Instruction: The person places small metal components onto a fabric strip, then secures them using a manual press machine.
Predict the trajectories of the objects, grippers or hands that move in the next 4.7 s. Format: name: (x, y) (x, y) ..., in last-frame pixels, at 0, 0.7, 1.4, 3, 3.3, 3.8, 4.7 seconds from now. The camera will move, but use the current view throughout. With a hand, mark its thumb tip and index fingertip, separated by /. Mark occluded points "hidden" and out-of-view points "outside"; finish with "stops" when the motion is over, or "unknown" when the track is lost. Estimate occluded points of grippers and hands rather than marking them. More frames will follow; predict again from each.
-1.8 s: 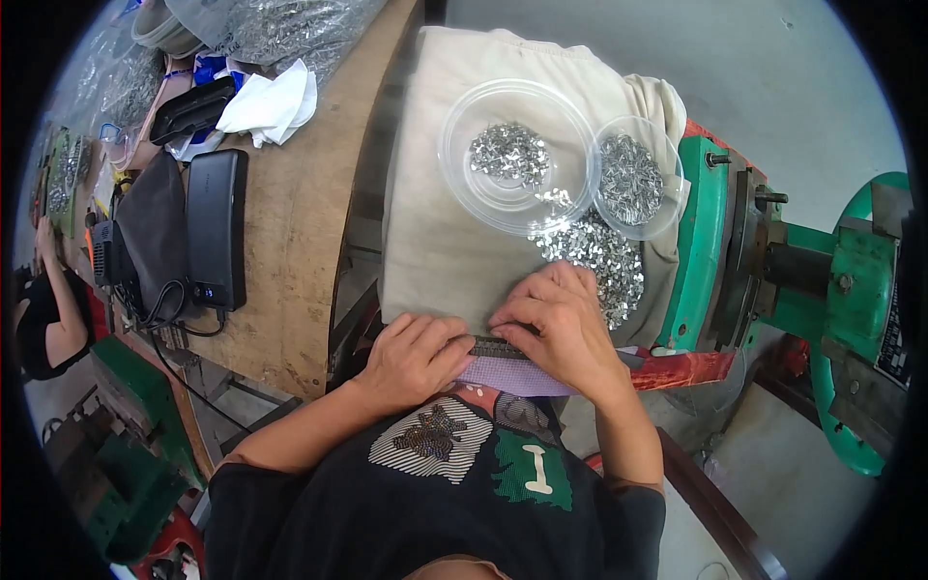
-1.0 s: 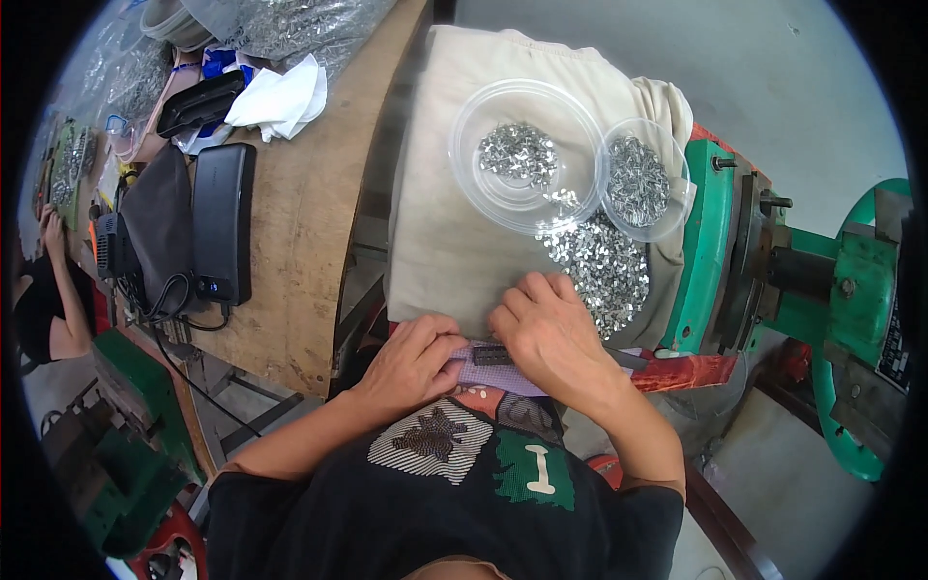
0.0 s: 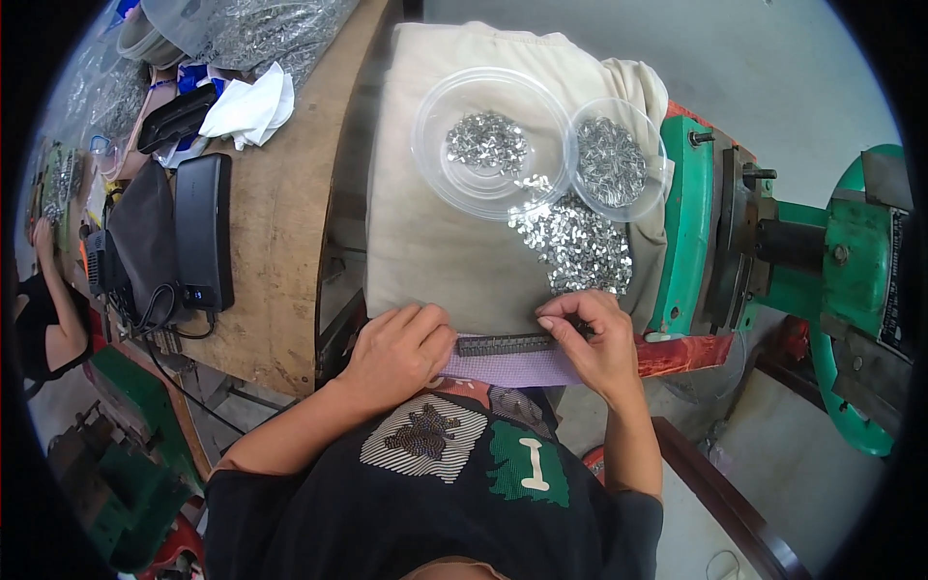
dark slotted metal jig bar: (502, 345) (495, 347) (505, 346) (488, 331) stops
left hand: (446, 347)/(443, 341) (466, 328)/(462, 322) (469, 379)/(482, 347) (436, 340)/(438, 317) stops
right hand: (546, 324)/(551, 318) (520, 341)/(522, 324) (538, 345)/(541, 337) (526, 353)/(536, 335) (534, 350)/(544, 329) (605, 177)/(611, 162) (603, 158)/(608, 157)

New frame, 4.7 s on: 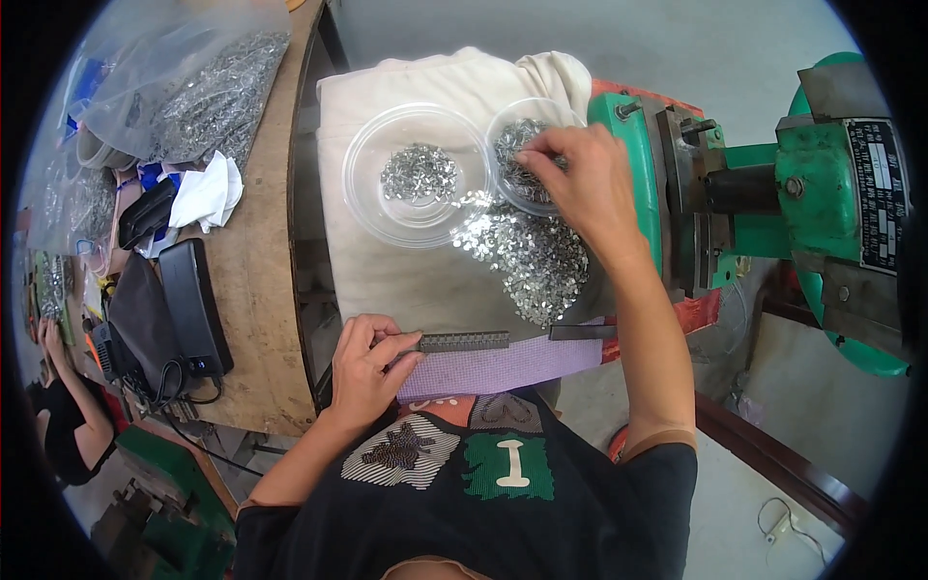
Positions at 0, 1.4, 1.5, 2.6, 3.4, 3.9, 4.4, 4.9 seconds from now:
right hand: (531, 158)/(537, 155) (501, 338)/(503, 328) (501, 338)/(503, 328) (514, 337)/(515, 329) (550, 213)/(551, 200) (521, 374)/(510, 354) (534, 366)/(530, 349) (593, 352)/(603, 331)

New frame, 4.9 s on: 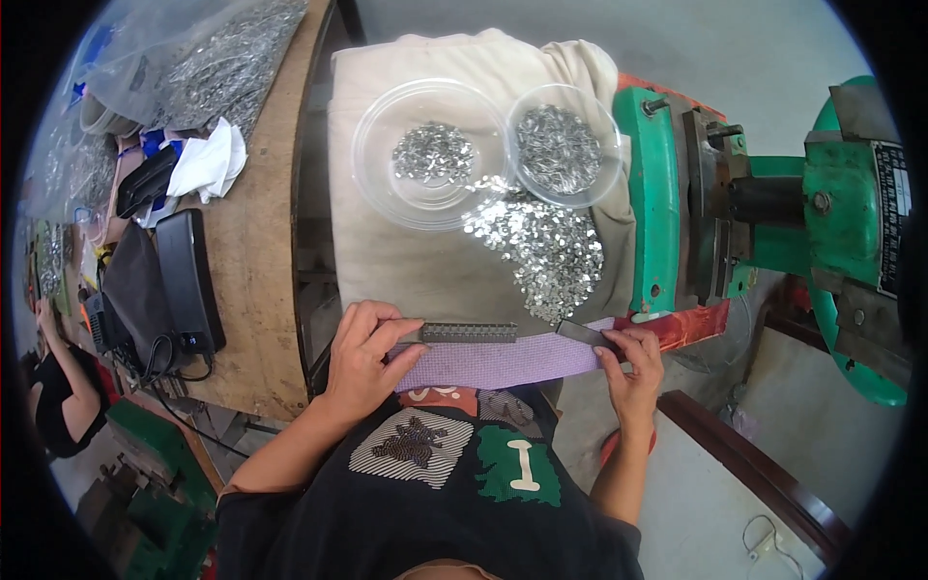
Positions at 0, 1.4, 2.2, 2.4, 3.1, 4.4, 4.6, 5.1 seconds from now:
dark slotted metal jig bar: (468, 332) (465, 341) (580, 317) (688, 307) (693, 318) (692, 262) (705, 262) (696, 257)
flat dark metal cover strip: (587, 335) (467, 330) (708, 358) (781, 354) (776, 353) (764, 267) (752, 266) (754, 260)
steel sliding die block: (705, 203) (705, 203) (705, 203) (705, 203) hidden (696, 260) (709, 263) (698, 258)
left hand: (416, 352)/(413, 326) (426, 349)/(413, 335) (531, 315)/(552, 292) (668, 277)/(677, 266) (697, 285)/(692, 271) (660, 296)/(689, 217) (673, 300)/(694, 220) (671, 292)/(689, 209)
right hand: (599, 353)/(611, 332) (509, 352)/(518, 326) (604, 339)/(624, 325) (683, 337)/(706, 332) (679, 341)/(696, 338) (774, 345)/(786, 346) (832, 408)/(841, 404) unknown

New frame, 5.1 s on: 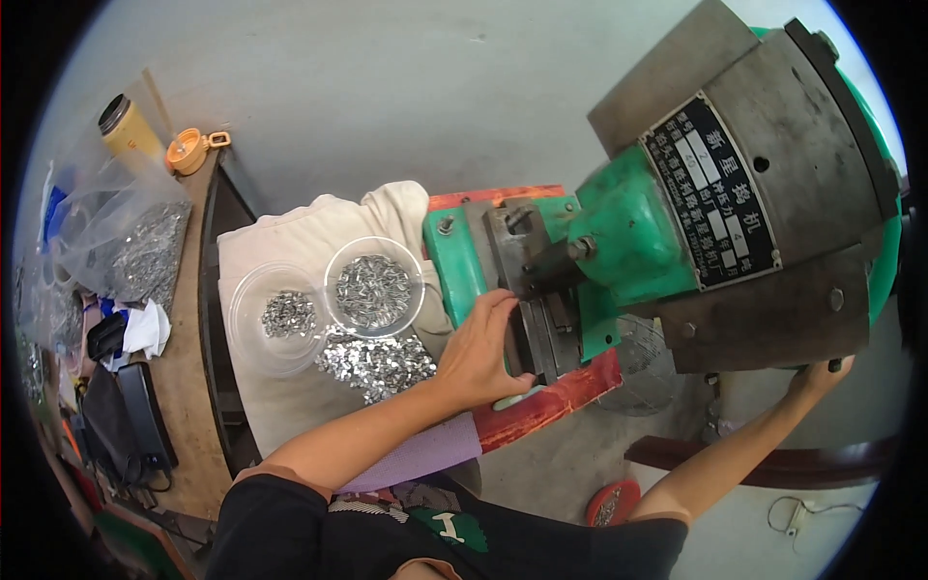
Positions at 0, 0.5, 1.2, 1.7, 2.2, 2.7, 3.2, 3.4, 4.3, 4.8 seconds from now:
dark slotted metal jig bar: (536, 336) (540, 303) (538, 306) (538, 303) (542, 307) (532, 342) (533, 341) (528, 339) (535, 355) (451, 454)
flat dark metal cover strip: (536, 333) (541, 300) (538, 303) (538, 299) (542, 303) (534, 338) (538, 339) (533, 336) (540, 354) (454, 455)
green press handwheel: (841, 188) (852, 190) (853, 184) (859, 187) (844, 183) (846, 193) (840, 245) stops
steel sliding die block: (545, 335) (546, 301) (545, 303) (547, 301) (549, 305) (542, 337) (545, 337) (535, 335) (543, 330) (543, 330)
left hand: (525, 374)/(513, 298) (530, 331)/(514, 258) (529, 330)/(513, 257) (528, 326)/(512, 253) (530, 327)/(515, 254) (519, 376)/(510, 301) (515, 374)/(508, 299) (511, 373)/(507, 297) (473, 395)/(483, 356) (422, 458)/(444, 418)

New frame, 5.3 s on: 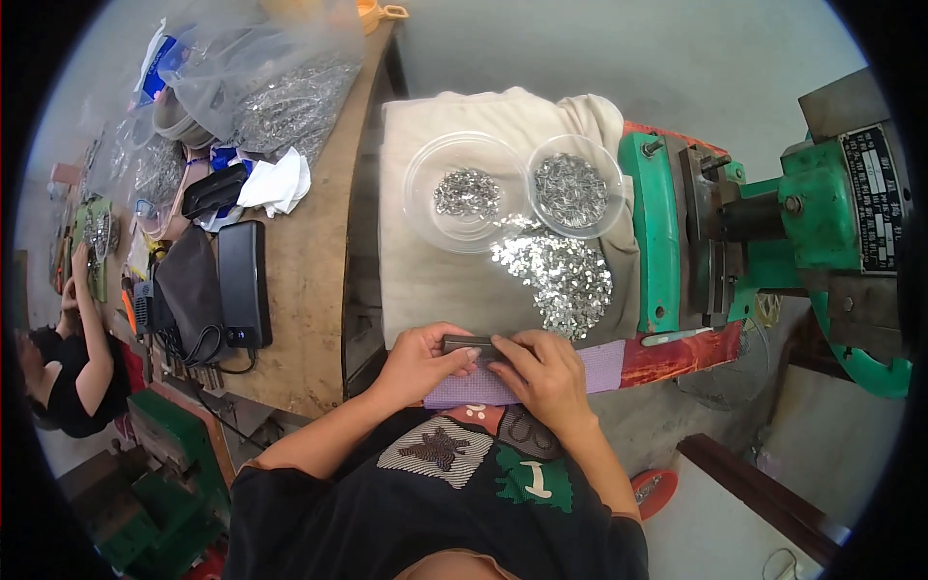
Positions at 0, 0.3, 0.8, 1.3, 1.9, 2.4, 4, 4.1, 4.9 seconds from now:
dark slotted metal jig bar: (476, 348) (479, 347) (487, 346) (477, 349) (469, 327) (469, 172) (509, 363) stops
flat dark metal cover strip: (478, 342) (506, 349) (609, 362) (616, 345) stops
left hand: (471, 354)/(473, 341) (472, 365)/(475, 339) (467, 371)/(471, 340) (452, 325)/(473, 343) (434, 311)/(458, 327) (439, 195)/(450, 162) (493, 344)/(491, 332) (496, 337)/(498, 319) (469, 326)/(472, 313)
right hand: (500, 365)/(505, 339) (528, 368)/(533, 347) (586, 362)/(602, 340) (502, 365)/(499, 338) (532, 355)/(546, 310) (559, 353)/(564, 338) (528, 386)/(531, 360) (529, 385)/(533, 359) (524, 318)/(524, 304)

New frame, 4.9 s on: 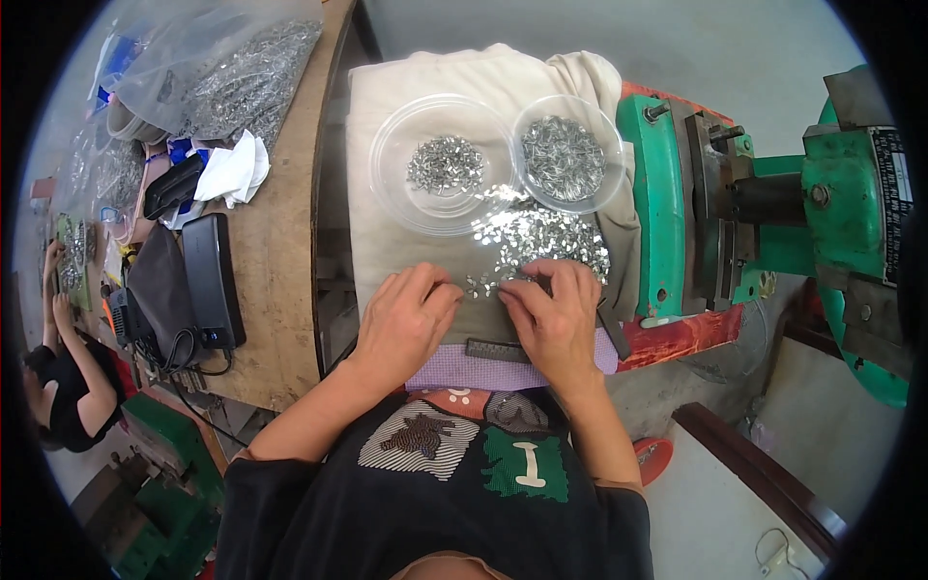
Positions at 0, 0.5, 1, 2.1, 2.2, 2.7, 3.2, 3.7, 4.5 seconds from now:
left hand: (452, 310)/(453, 296) (462, 314)/(463, 301) (453, 321)/(455, 311) (489, 359)/(485, 348) (491, 358)/(488, 348) (497, 353)/(490, 341) (474, 366)/(467, 344) (476, 363)/(472, 346) (463, 369)/(459, 347)
right hand: (512, 300)/(511, 285) (500, 349)/(503, 338) (500, 314)/(499, 300) (502, 297)/(504, 289) (504, 295)/(506, 287) (516, 301)/(518, 295) (511, 358)/(510, 351) (514, 348)/(517, 338) (498, 301)/(497, 289)

